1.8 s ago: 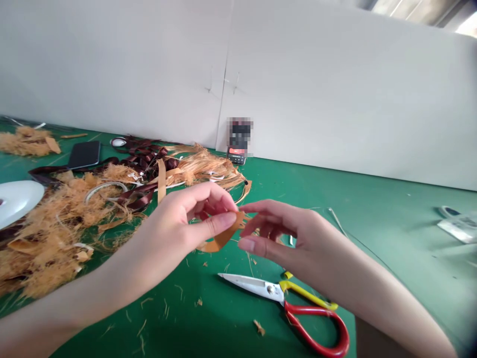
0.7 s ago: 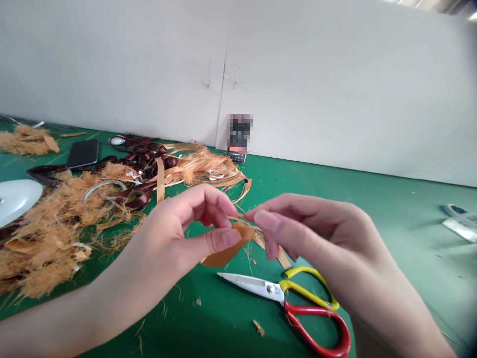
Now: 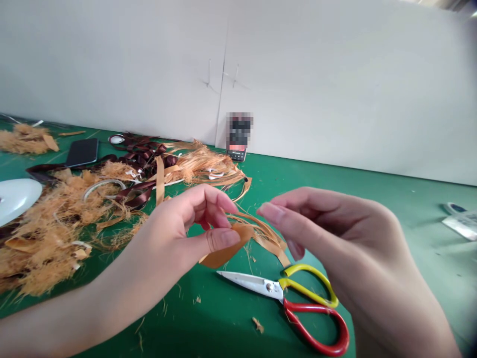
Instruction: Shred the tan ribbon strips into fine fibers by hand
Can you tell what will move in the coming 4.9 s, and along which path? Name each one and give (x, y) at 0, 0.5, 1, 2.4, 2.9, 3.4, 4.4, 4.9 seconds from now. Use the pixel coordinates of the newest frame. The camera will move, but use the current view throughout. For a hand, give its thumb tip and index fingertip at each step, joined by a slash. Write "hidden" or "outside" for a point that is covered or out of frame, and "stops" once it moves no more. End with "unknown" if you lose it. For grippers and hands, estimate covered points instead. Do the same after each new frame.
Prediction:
tan ribbon strip: (230, 249) (228, 251) (231, 249) (233, 235) (239, 246) (239, 240) (244, 235) (244, 239)
left hand: (241, 225)/(228, 218) (245, 225)/(231, 217) (247, 225)/(232, 218) (240, 215)/(230, 209) (250, 219)/(242, 222) (241, 217)/(236, 228) (255, 236)/(246, 210) (258, 239)/(250, 216)
right hand: (253, 212)/(254, 229) (244, 223)/(244, 231) (250, 214)/(253, 236) (254, 210)/(255, 227) (250, 213)/(243, 217) (252, 213)/(248, 226) (255, 205)/(252, 221) (258, 203)/(251, 217)

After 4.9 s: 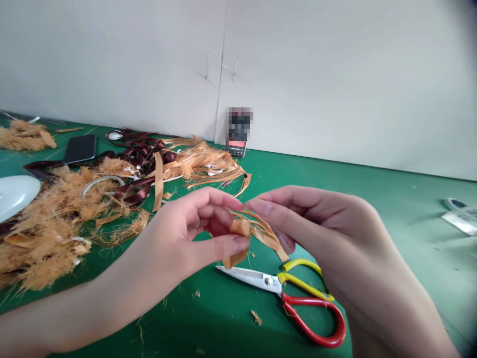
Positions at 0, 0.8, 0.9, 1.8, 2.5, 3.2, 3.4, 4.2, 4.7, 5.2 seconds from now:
tan ribbon strip: (239, 235) (238, 245) (238, 246) (228, 240) (212, 252) (210, 254) (191, 254) (204, 262) (194, 257) (194, 258)
left hand: (253, 235)/(246, 212) (248, 243)/(243, 217) (248, 244)/(243, 217) (234, 216)/(233, 198) (211, 251)/(220, 242) (205, 253)/(215, 246) (197, 249)/(204, 241) (211, 251)/(218, 238) (203, 244)/(208, 229) (207, 246)/(210, 233)
right hand: (253, 198)/(246, 212) (262, 189)/(264, 211) (264, 187)/(267, 209) (278, 172)/(272, 183) (250, 255)/(259, 268) (275, 226)/(283, 251) (290, 210)/(294, 232) (238, 252)/(249, 277) (269, 230)/(257, 198) (243, 228)/(236, 239)

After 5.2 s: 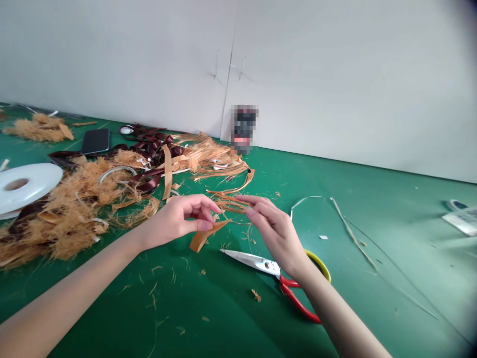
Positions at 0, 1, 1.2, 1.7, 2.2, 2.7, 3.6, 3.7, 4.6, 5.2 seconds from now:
tan ribbon strip: (204, 234) (206, 230) (211, 234) (211, 229) (210, 236) (207, 228) (202, 220) (201, 221) (208, 224) (205, 221)
left hand: (216, 224)/(219, 214) (217, 221)/(218, 217) (222, 225)/(223, 219) (219, 215)/(224, 209) (213, 224)/(223, 220) (218, 209)/(225, 211) (210, 202)/(218, 205) (209, 199)/(216, 202) (222, 207)/(231, 203) (220, 203)/(226, 199)
right hand: (248, 209)/(241, 219) (264, 205)/(261, 232) (268, 199)/(253, 214) (260, 214)/(248, 203) (280, 192)/(283, 219) (251, 211)/(247, 237) (265, 190)/(253, 199) (286, 177)/(277, 202) (287, 169)/(261, 177) (255, 191)/(242, 205)

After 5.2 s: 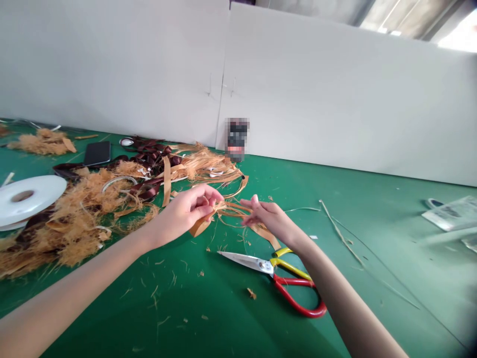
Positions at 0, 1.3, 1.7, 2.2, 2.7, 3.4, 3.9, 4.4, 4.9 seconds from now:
left hand: (215, 207)/(221, 203) (214, 205)/(219, 201) (213, 201)/(215, 200) (216, 212)/(223, 211) (219, 210)/(216, 202) (218, 212)/(223, 209) (216, 219)/(215, 213) (209, 209)/(208, 205) (216, 205)/(219, 205)
right hand: (246, 195)/(236, 208) (243, 197)/(245, 214) (261, 184)/(244, 207) (266, 181)/(260, 204) (245, 197)/(256, 209) (251, 190)/(238, 228) (257, 203)/(251, 176) (285, 168)/(279, 199) (271, 174)/(263, 212)

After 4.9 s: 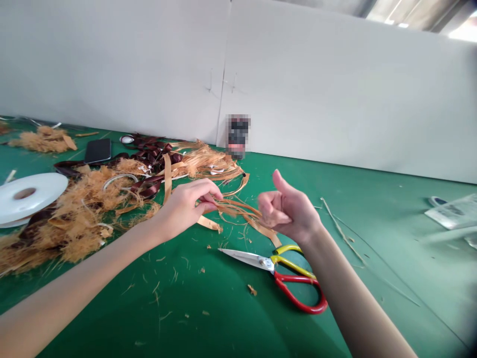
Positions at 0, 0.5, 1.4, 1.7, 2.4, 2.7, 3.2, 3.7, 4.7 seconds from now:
tan ribbon strip: (206, 221) (209, 219) (203, 216) (206, 224) (207, 213) (213, 208) (222, 201) (226, 203) (202, 219)
left hand: (217, 202)/(220, 203) (220, 209)/(222, 206) (213, 203)/(211, 202) (214, 214)/(219, 207) (222, 204)/(224, 200) (223, 198)/(223, 198) (215, 194)/(217, 197) (219, 199)/(220, 204) (215, 207)/(214, 197)
right hand: (272, 171)/(265, 209) (248, 195)/(256, 199) (257, 191)/(246, 236) (267, 200)/(254, 172) (241, 214)/(231, 179) (234, 211)/(227, 181) (236, 209)/(229, 193) (238, 204)/(235, 206) (264, 185)/(256, 181)

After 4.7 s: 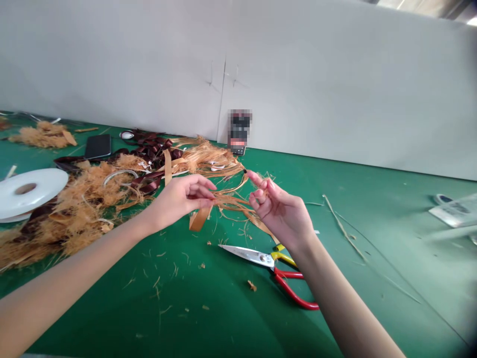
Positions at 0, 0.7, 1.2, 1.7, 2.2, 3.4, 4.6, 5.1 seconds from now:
tan ribbon strip: (201, 215) (218, 198) (206, 201) (196, 205) (194, 201) (192, 198) (191, 195) (199, 196)
left hand: (215, 203)/(214, 193) (230, 181)/(231, 171) (219, 191)/(225, 177) (210, 186)/(216, 181) (212, 185)/(214, 180) (212, 183)/(214, 179) (209, 179)/(211, 175) (213, 179)/(214, 172)
right hand: (265, 181)/(257, 177) (256, 157)/(253, 167) (278, 143)/(277, 149) (289, 144)/(283, 146) (306, 133)/(286, 148) (262, 187)/(265, 199) (274, 149)/(245, 166) (258, 157)/(258, 169)

